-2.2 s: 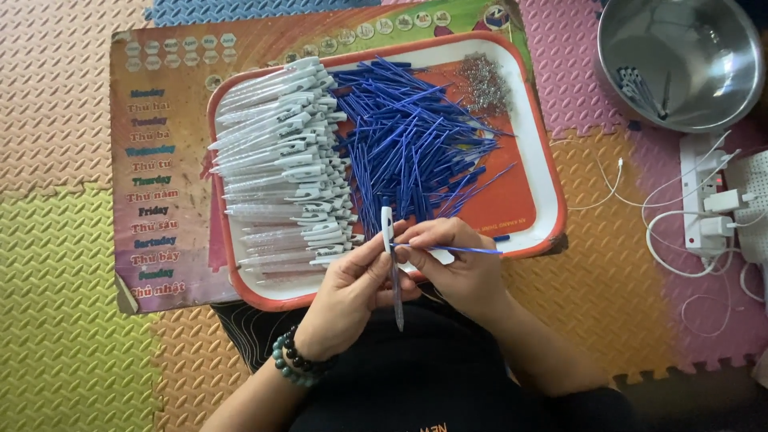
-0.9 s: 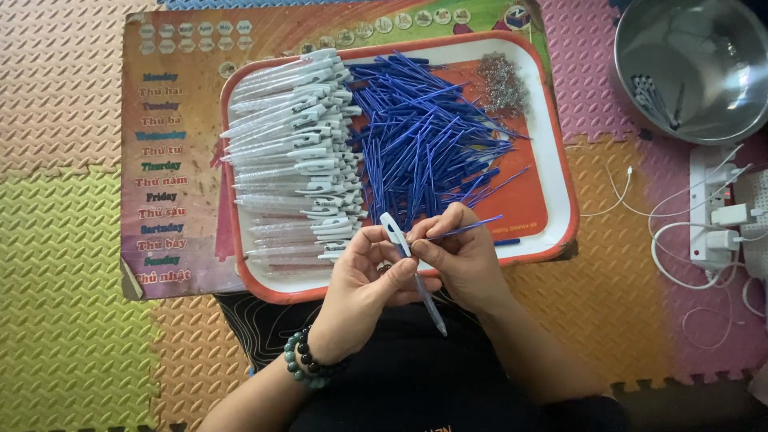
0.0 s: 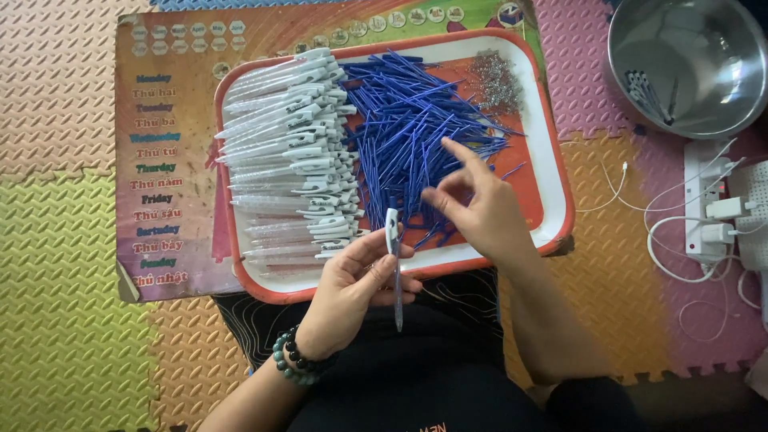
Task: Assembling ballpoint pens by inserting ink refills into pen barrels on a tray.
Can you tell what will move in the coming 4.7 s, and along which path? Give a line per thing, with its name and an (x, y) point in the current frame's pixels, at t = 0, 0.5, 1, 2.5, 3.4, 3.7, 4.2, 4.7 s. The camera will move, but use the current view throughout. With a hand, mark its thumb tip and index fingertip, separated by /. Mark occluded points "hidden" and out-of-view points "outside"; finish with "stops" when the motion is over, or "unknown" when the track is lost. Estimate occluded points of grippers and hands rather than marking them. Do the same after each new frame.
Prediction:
clear pen with white clip: (396, 264) (404, 278) (402, 287) (338, 317) (302, 211) hidden hidden hidden
blue ink refill: hidden hidden hidden (447, 204) (545, 40) (535, 23) (477, 109) hidden
blue plastic pen plunger: hidden (416, 222) (434, 192) hidden hidden hidden hidden hidden
left hand: (389, 257)/(395, 227) (399, 274)/(408, 244) (401, 286)/(414, 259) (343, 296)/(345, 247) (296, 227)/(303, 203) (318, 237)/(323, 211) (319, 239)/(326, 216) (446, 271)/(472, 253)
right hand: (426, 198)/(446, 141) (414, 205)/(413, 210) (456, 158)/(441, 160) (463, 180)/(449, 185) (550, 29)/(551, 29) (543, 5)/outside (489, 109)/(491, 105) (557, 60)/(559, 53)

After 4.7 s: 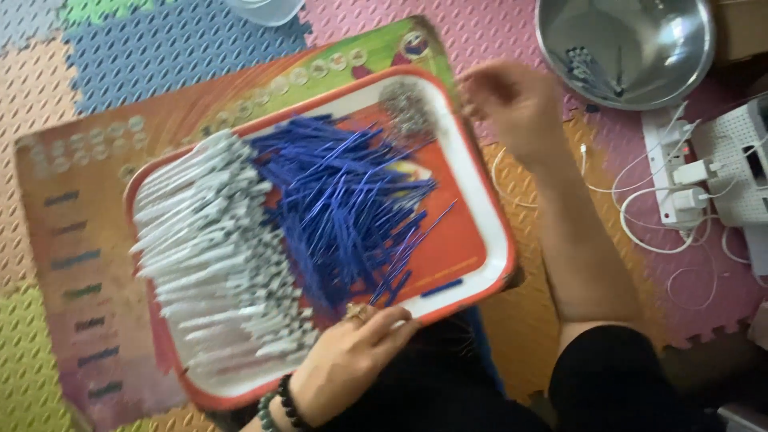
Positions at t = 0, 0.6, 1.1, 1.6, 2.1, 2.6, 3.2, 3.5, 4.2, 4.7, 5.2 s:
stainless steel bowl: (624, 36) (609, 67) (611, 53) (553, 51) (459, 53) (414, 67) (638, 78) (626, 82) (630, 57) stops
bunch of assembled pens: (587, 71) (579, 95) (578, 75) (543, 105) (438, 148) (391, 251) (410, 239) stops
clear pen with white clip: hidden hidden hidden hidden hidden hidden hidden hidden hidden (379, 245) (370, 317)
blue ink refill: hidden hidden hidden hidden hidden hidden hidden hidden hidden (421, 160) (457, 213)
left hand: (393, 343)/(415, 319) (393, 273)/(405, 253) (385, 283)/(409, 259) (374, 296)/(392, 267) (378, 317)/(393, 288) (379, 307)/(393, 288) (381, 316)/(386, 295) (361, 285)/(363, 270) (389, 231)/(400, 198) (369, 271)/(375, 235) (370, 326)/(371, 285)
right hand: (465, 88)/(465, 80) (603, 114)/(587, 113) (590, 127)/(583, 123) (611, 151)/(595, 137) (531, 184)/(543, 150) (510, 156)/(542, 129) (622, 170)/(617, 154) (612, 149)/(608, 147) (550, 109)/(533, 113) (433, 161)/(431, 156) (446, 230)/(442, 223)

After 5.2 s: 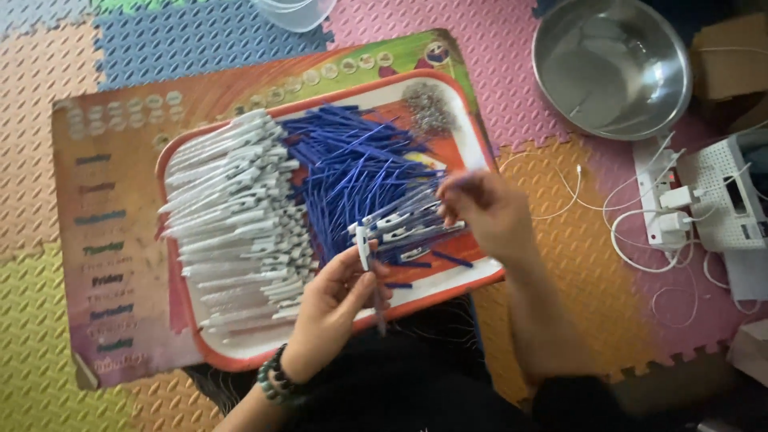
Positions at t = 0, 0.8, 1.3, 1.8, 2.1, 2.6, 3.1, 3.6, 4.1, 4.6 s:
clear pen with white clip: (371, 274) (367, 282) (370, 281) (373, 283) (373, 282) (377, 282) (377, 286) (362, 283) (343, 307) (349, 311)
blue ink refill: (458, 182) (525, 204) (438, 243) (420, 260) (420, 261) (418, 285) (437, 220) (423, 213) (419, 161) (392, 231)
left hand: (371, 281)/(374, 245) (372, 288)/(362, 245) (365, 281)/(356, 239) (372, 285)/(356, 239) (375, 286)/(358, 240) (379, 286)/(359, 239) (380, 290)/(369, 239) (360, 290)/(362, 248) (342, 302)/(336, 251) (336, 291)/(348, 256)
right hand: (447, 198)/(444, 190) (499, 229)/(496, 220) (401, 255)/(407, 248) (380, 270)/(390, 265) (375, 273)/(386, 266) (375, 276)/(380, 274) (403, 230)/(394, 214) (377, 222)/(380, 228) (373, 168)/(378, 174) (352, 236)/(341, 241)

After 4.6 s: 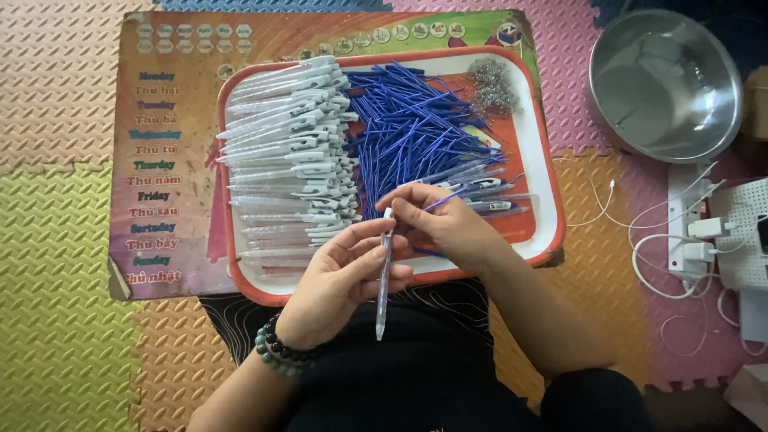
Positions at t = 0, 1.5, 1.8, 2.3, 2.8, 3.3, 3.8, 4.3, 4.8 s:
clear pen with white clip: (385, 271) (379, 261) (286, 206) hidden hidden hidden hidden hidden hidden
clear pen with white clip: hidden hidden hidden hidden (445, 177) (443, 176) (397, 220) (394, 239) (398, 240)
blue ink refill: hidden (390, 188) (481, 98) (533, 54) (531, 54) (475, 120) (414, 192) (443, 187) (453, 231)
left hand: (377, 248)/(390, 220) (371, 237)/(385, 210) (294, 201)/(300, 178) (316, 221)/(320, 187) (350, 242)/(331, 190) (358, 251)/(328, 191) (396, 230)/(382, 184) (394, 237)/(390, 193) (397, 240)/(395, 197)
right hand: (398, 200)/(384, 206) (386, 184)/(395, 154) (474, 114)/(474, 97) (517, 68)/(523, 70) (519, 64)/(526, 52) (451, 192)/(446, 178) (397, 221)/(402, 200) (419, 203)/(420, 194) (407, 224)/(420, 219)

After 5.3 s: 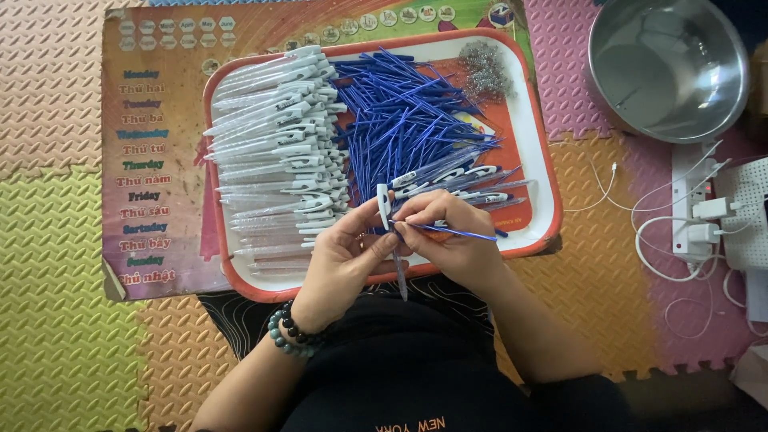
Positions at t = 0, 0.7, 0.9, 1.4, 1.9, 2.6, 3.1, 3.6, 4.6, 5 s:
clear pen with white clip: (392, 238) (392, 236) (392, 237) (392, 245) (386, 242) (395, 254) (392, 263) (389, 262) (392, 282) (395, 284)
blue ink refill: (446, 230) (443, 238) (437, 253) (450, 227) (431, 169) hidden hidden hidden hidden hidden
blue plastic pen plunger: hidden hidden hidden hidden hidden (396, 190) (414, 163) hidden hidden hidden
left hand: (390, 237)/(386, 192) (393, 240)/(382, 193) (393, 239)/(380, 193) (390, 238)/(388, 197) (382, 237)/(377, 196) (394, 256)/(391, 213) (392, 262)/(393, 218) (387, 255)/(387, 210) (391, 272)/(394, 221) (394, 276)/(400, 227)
right hand: (396, 228)/(411, 227) (394, 223)/(405, 224) (391, 227)/(395, 227) (395, 225)/(412, 224) (402, 199)/(420, 124) (395, 185)/(400, 195) (426, 129)/(410, 132) (408, 177)/(396, 191) (421, 183)/(415, 184) (432, 175)/(427, 179)

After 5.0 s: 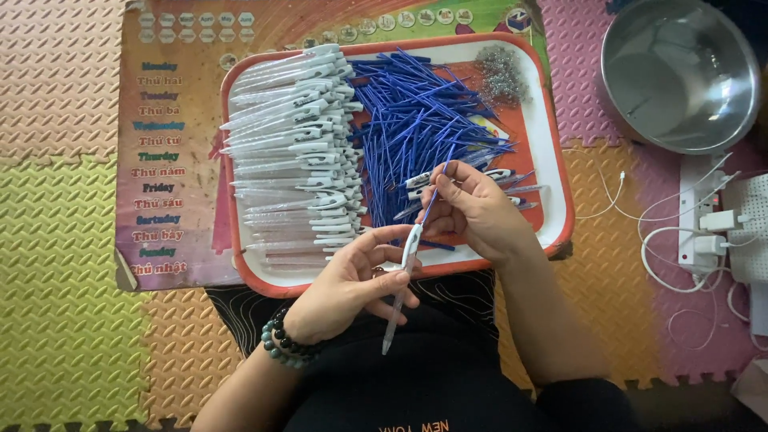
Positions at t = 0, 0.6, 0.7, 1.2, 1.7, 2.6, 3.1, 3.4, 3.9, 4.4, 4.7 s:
clear pen with white clip: (402, 284) (358, 258) (304, 238) (313, 252) (313, 254) hidden hidden hidden hidden hidden hidden
clear pen with white clip: hidden hidden hidden (446, 170) (446, 170) (449, 167) (388, 231) (402, 245) stops
blue ink refill: (434, 196) (466, 166) (497, 143) (563, 53) (573, 45) (477, 178) (461, 200) (453, 212) (455, 223) (451, 232) (449, 253)
left hand: (402, 275)/(408, 227) (357, 264)/(364, 231) (308, 247)/(320, 226) (304, 262)/(326, 249) (311, 265)/(326, 259) (372, 216)/(366, 166) (379, 219)/(379, 181) (405, 245)/(393, 187) stops
right hand: (442, 176)/(436, 180) (451, 189)/(465, 157) (473, 170)/(494, 138) (525, 82)/(549, 57) (543, 59)/(551, 63) (453, 163)/(450, 157) (427, 212)/(430, 199) (412, 226)/(419, 218) (409, 228)/(427, 223) (399, 232)/(419, 232) (401, 236)/(412, 242)

